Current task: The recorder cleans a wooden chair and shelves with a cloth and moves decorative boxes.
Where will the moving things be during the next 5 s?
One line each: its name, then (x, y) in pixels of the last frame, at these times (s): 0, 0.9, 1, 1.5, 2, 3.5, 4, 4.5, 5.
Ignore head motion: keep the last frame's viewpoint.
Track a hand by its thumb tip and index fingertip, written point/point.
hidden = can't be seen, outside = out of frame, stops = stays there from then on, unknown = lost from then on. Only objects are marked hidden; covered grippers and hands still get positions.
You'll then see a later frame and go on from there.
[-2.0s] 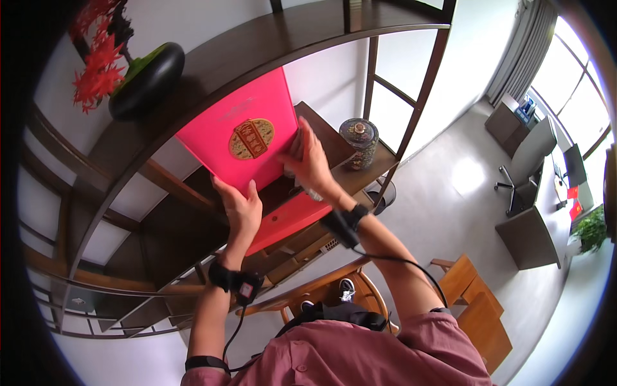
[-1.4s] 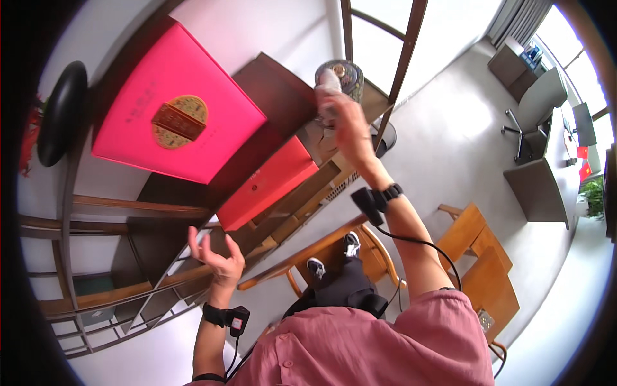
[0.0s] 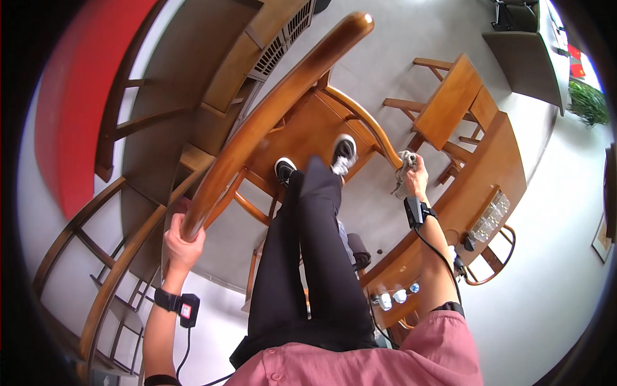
grey cleaning cloth: (404, 174) (401, 148) (402, 148) (409, 159) (417, 158) (409, 160) (399, 139) (337, 128) (329, 178)
left hand: (200, 227)/(190, 220) (179, 243)/(161, 237) (179, 238)/(164, 235) (183, 215)/(159, 222) (302, 220)/(298, 213) (312, 224)/(300, 223) (319, 223)/(307, 225) (325, 229)/(313, 231) (325, 233)/(310, 232)
right hand: (409, 166)/(412, 153) (394, 153)/(402, 141) (395, 154)/(403, 141) (388, 150)/(398, 139) (399, 160)/(405, 145) (398, 149)/(403, 126) (390, 149)/(388, 136) (329, 139)/(326, 129) (340, 191)/(329, 192)

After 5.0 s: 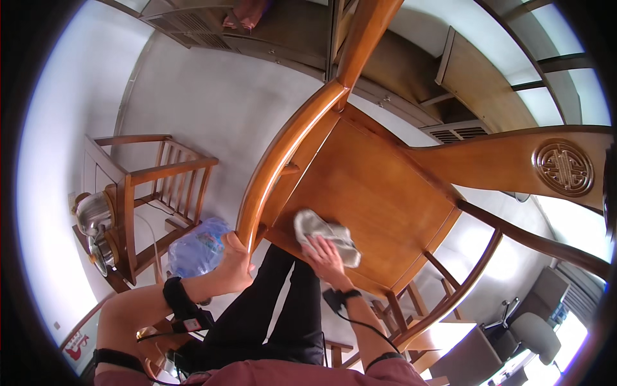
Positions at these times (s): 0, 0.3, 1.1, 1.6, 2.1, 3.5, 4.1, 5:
grey cleaning cloth: (328, 236) (438, 233) (297, 249) (288, 268) (259, 248) (275, 291) (254, 278) (241, 283)
high-backed wooden armchair with carved medallion: (371, 188) (371, 188) (371, 188) (371, 188) (371, 188) (386, 211) (370, 197) (375, 208)
left hand: (247, 266)/(239, 239) (248, 258)/(238, 234) (248, 245)/(234, 219) (254, 265)/(253, 252) unknown
right hand: (310, 258)/(305, 243) (423, 220)/(440, 217) (294, 256)/(294, 243) (304, 271)/(301, 255) (224, 221)/(273, 210) (253, 261)/(264, 258) (242, 251)/(251, 247) (247, 292)/(241, 284)

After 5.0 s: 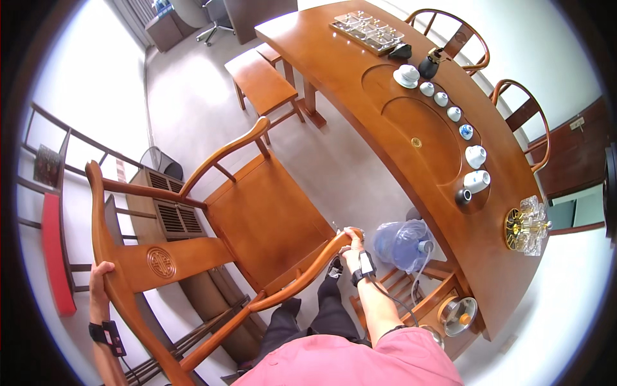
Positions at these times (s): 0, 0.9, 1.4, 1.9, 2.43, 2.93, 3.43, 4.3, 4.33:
grey cleaning cloth: (346, 236) (400, 223) (393, 229) (301, 305) (269, 299) (237, 262) (201, 277) (206, 197) (205, 195)
high-backed wooden armchair with carved medallion: (246, 232) (296, 204) (305, 207) (293, 211) (293, 211) (293, 211) (293, 211) (291, 216) (286, 214)
left hand: (108, 264)/(110, 259) (152, 194)/(159, 187) (173, 192)/(174, 183) (236, 341)/(242, 320) (163, 346)/(155, 338) (140, 325)/(126, 317) (188, 276)/(194, 271) (189, 178)/(215, 166) (189, 174)/(214, 163)
right hand: (345, 229)/(349, 234) (408, 210)/(409, 219) (382, 230)/(385, 228) (297, 300)/(290, 299) (265, 297)/(267, 295) (229, 278)/(228, 273) (208, 310)/(210, 288) (274, 365)/(281, 359) (268, 364)/(274, 358)

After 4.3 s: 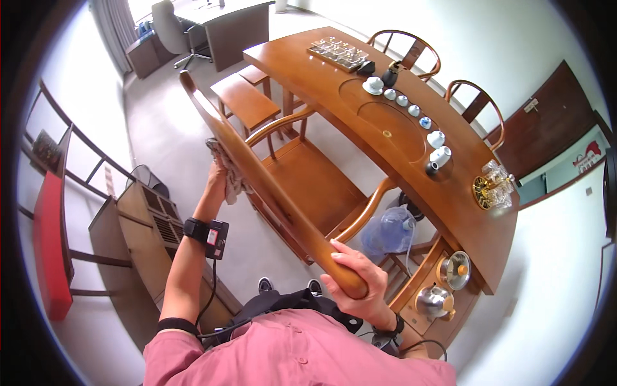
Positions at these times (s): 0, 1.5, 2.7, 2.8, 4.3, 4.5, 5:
grey cleaning cloth: (229, 174) (236, 154) (205, 182) (201, 184) (239, 297) (204, 293) (136, 289)
high-backed wooden armchair with carved medallion: (294, 193) (295, 191) (279, 201) stops
left hand: (220, 151)/(236, 148) (227, 130)/(240, 131) (196, 170)/(217, 167) (193, 173)/(213, 169) (230, 282)/(228, 278) (193, 294)/(177, 287) (184, 319)/(169, 325)
right hand: (325, 278)/(335, 255) (337, 273)/(344, 254) (307, 308)/(306, 289) (302, 310)/(301, 291) (239, 297)/(237, 288) (208, 289)/(207, 287) (148, 311)/(141, 302)

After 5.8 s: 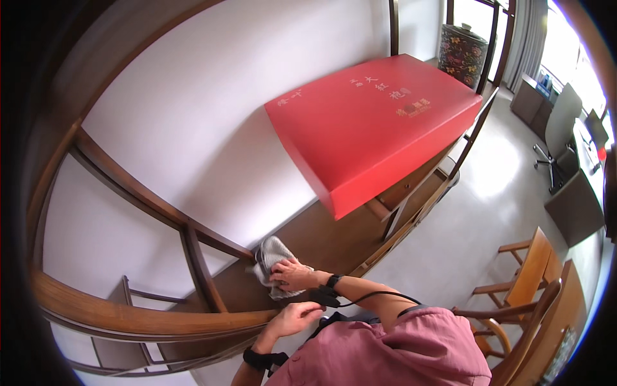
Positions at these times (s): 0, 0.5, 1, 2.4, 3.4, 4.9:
grey cleaning cloth: (273, 265) (360, 264) (458, 181) (470, 152) (494, 146) (504, 151)
long red tea gift box: (371, 125) (371, 125) (379, 120) (363, 133) (358, 135) (353, 143)
left hand: (320, 314)/(323, 306) (295, 228)/(303, 209) (296, 182)/(301, 171) (244, 194)/(283, 197) (233, 144)/(261, 150) (256, 149)/(272, 159)
right hand: (282, 289)/(272, 280) (367, 271)/(359, 269) (475, 166)/(465, 156) (478, 116)/(464, 121) (481, 90)/(459, 97) (478, 117)/(465, 118)

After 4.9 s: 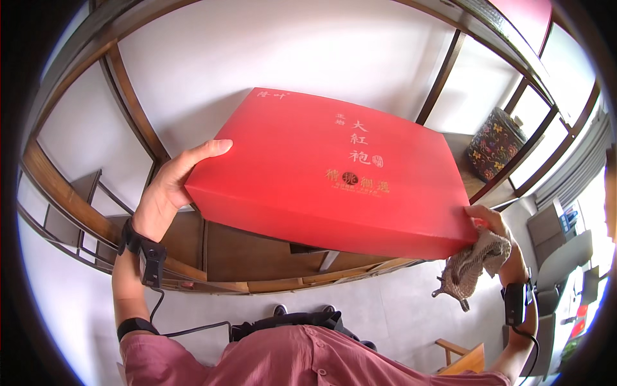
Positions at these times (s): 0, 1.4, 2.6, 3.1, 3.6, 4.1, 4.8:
grey cleaning cloth: (472, 267) (426, 317) (422, 247) (422, 245) (420, 258) (414, 274) hidden
long red tea gift box: (333, 174) (337, 167) (325, 159) (366, 168) (396, 174) (404, 176) (423, 177)
left hand: (223, 136)/(240, 150) (211, 138)/(235, 152) (289, 227)/(266, 160) (314, 228)/(308, 162) (336, 220)/(405, 203) (452, 236)/(481, 232) (457, 235)/(472, 228)
right hand: (467, 219)/(455, 212) (420, 301)/(423, 285) (377, 208)/(308, 159) (353, 230)/(340, 215) (441, 236)/(454, 221) (428, 240)/(447, 231) (430, 232)/(447, 228)

